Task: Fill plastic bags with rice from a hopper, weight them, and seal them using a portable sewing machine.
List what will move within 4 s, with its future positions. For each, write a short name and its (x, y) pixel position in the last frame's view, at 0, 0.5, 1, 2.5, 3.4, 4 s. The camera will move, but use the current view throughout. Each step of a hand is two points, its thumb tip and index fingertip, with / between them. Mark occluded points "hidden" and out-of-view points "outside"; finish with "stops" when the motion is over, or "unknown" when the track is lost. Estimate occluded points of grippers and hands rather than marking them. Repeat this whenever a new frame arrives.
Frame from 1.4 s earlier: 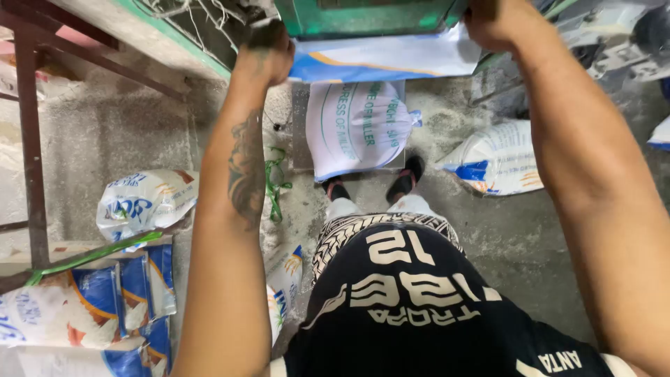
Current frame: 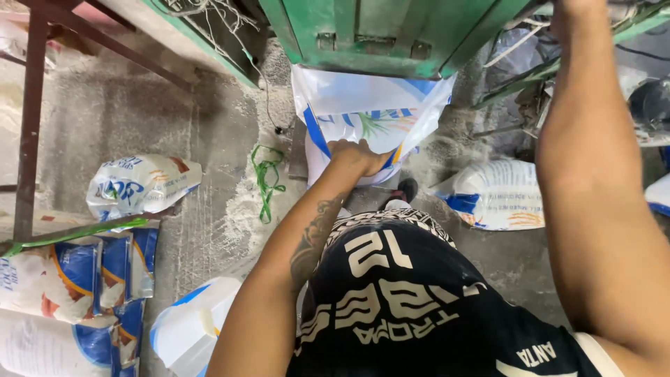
white and blue plastic rice bag: (368, 117) (367, 104) (368, 115) (364, 116) (343, 130) (345, 129)
green hopper lever with black grip: hidden (521, 59) hidden (583, 53) (548, 76) outside
left hand: (399, 149)/(359, 139) (394, 130)/(382, 119) (398, 135)/(375, 135) (406, 141)/(392, 137) (374, 150)/(347, 157) (366, 155)/(343, 153)

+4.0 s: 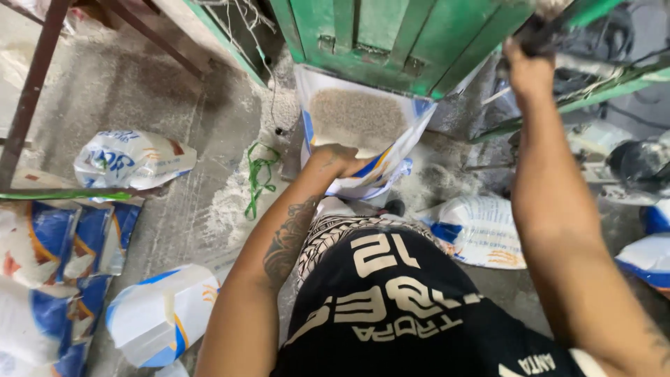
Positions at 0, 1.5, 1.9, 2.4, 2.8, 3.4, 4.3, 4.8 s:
white and blue plastic rice bag: (361, 131) (388, 157) (399, 172) (402, 179) (410, 174) (400, 169) (382, 163) (382, 163)
green hopper lever with black grip: (553, 29) outside hidden hidden hidden hidden hidden hidden
left hand: (378, 158)/(355, 154) (412, 203)/(394, 191) (313, 102)/(332, 92) (365, 120)/(365, 104) (353, 98)/(349, 100) (315, 111)/(312, 116) (371, 209)/(365, 175) (298, 176)/(297, 182)
right hand: (510, 43)/(516, 42) (541, 102)/(544, 94) (517, 126)/(496, 119) (435, 183)/(462, 167) (483, 168)/(481, 166) (508, 160)/(505, 165) (510, 140)/(503, 142) (565, 100)/(565, 86)

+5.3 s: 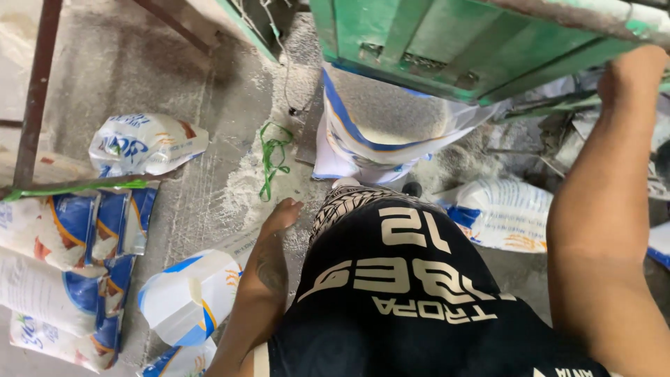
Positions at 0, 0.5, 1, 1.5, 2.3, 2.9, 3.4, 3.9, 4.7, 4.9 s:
white and blue plastic rice bag: (393, 126) (427, 144) (425, 161) (440, 184) (413, 208) (536, 251) (568, 238) (600, 239) (514, 197) (496, 192)
left hand: (304, 202)/(299, 209) (363, 83)/(330, 60) (306, 153)/(305, 148) (299, 141)/(285, 134) (319, 216)/(328, 204) (451, 217)/(454, 217) (485, 187)/(460, 186) (524, 207)/(527, 190) (519, 217)/(537, 213) (489, 209)/(492, 209)
right hand: (635, 19)/(636, 9) (480, 140)/(493, 137) (483, 208)/(489, 227) (502, 243)/(500, 241) (432, 259)/(430, 247) (555, 276)/(562, 271) (584, 267)/(587, 274) (596, 270)/(596, 273) (545, 242)/(538, 234) (548, 241)/(545, 235)

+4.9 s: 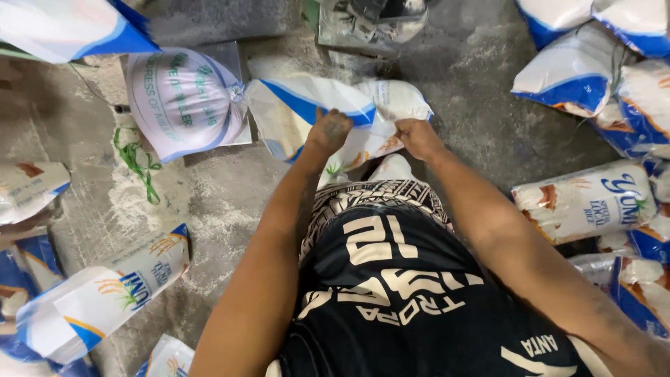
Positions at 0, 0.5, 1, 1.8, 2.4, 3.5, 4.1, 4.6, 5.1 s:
white and blue plastic rice bag: (314, 120) (309, 137) (291, 120) (291, 129) (316, 132) (324, 134) (315, 143) (302, 158) (320, 164)
portable bag sewing machine: hidden (336, 20) (391, 64) (376, 141) (379, 146) (368, 146) (346, 146) (320, 147) (286, 130)
left hand: (340, 131)/(344, 130) (335, 151)/(338, 146) (316, 125)/(318, 125) (311, 130)/(314, 131) (305, 139)/(307, 122) (296, 131)/(295, 127) (301, 129)/(299, 128) (283, 129)/(283, 126) (306, 175)/(303, 175)
right hand: (401, 134)/(396, 130) (361, 3)/outside (402, 65)/(389, 32) (397, 163)/(388, 152) (401, 168)/(392, 144) (391, 167)/(383, 143) (365, 166)/(356, 141) (328, 164)/(326, 134) (270, 123)/(273, 114)

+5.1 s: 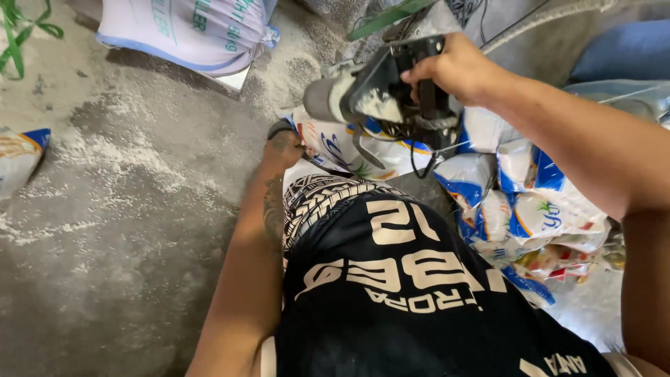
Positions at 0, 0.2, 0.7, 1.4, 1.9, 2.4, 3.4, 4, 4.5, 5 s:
white and blue plastic rice bag: (325, 145) (331, 133) (349, 145) (336, 142) (326, 142) (308, 152) (296, 146) (397, 219) (459, 254) (453, 235)
portable bag sewing machine: (382, 94) (373, 71) (438, 110) (419, 88) (420, 68) (466, 33) stops
left hand: (305, 147)/(298, 145) (333, 143)/(321, 127) (343, 107)/(336, 102) (284, 112)/(289, 93) (292, 101)/(285, 85) (298, 113)/(280, 83) (300, 163)/(297, 165) (447, 197)/(451, 192) (465, 203)/(474, 216) (178, 24)/(176, 16)
right hand: (407, 78)/(409, 73) (409, 55)/(412, 52) (483, 88)/(479, 88) (438, 103)/(425, 90) (397, 94)/(392, 71) (361, 157)/(390, 167) (298, 192)/(295, 195) (437, 270)/(442, 266) (462, 283)/(459, 276) (342, 238)/(341, 243)

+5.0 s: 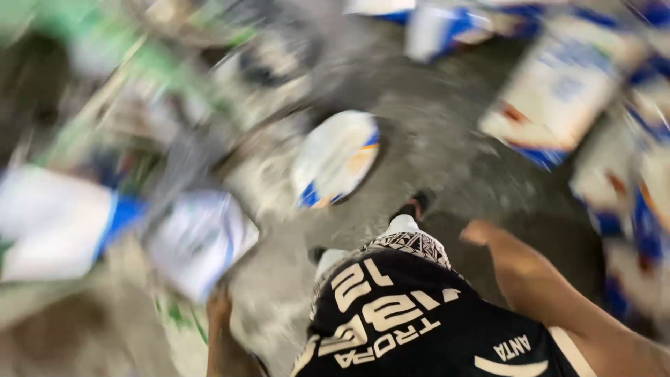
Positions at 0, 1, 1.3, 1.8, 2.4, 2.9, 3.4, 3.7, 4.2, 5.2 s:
white and blue plastic rice bag: (63, 222) (143, 275) (158, 267) (155, 266) (129, 300) (123, 290) (132, 254) (127, 248) (114, 214) (130, 244)
left hand: (237, 284)/(233, 280) (294, 360)/(306, 360) (252, 349)/(261, 349) (150, 288)/(175, 273) (142, 318)/(146, 312) (96, 328)/(70, 325) (46, 287)/(44, 271) (47, 301)/(49, 292) (63, 275)/(55, 271) (69, 301)/(41, 291)
right hand: (464, 227)/(471, 226) (138, 219)/(133, 213) (134, 232)/(133, 224) (181, 229)/(184, 216) (150, 306)/(131, 303) (148, 260)/(140, 256) (138, 170)/(120, 163) (145, 173)/(141, 168) (122, 153)/(132, 146) (167, 204)/(169, 189)

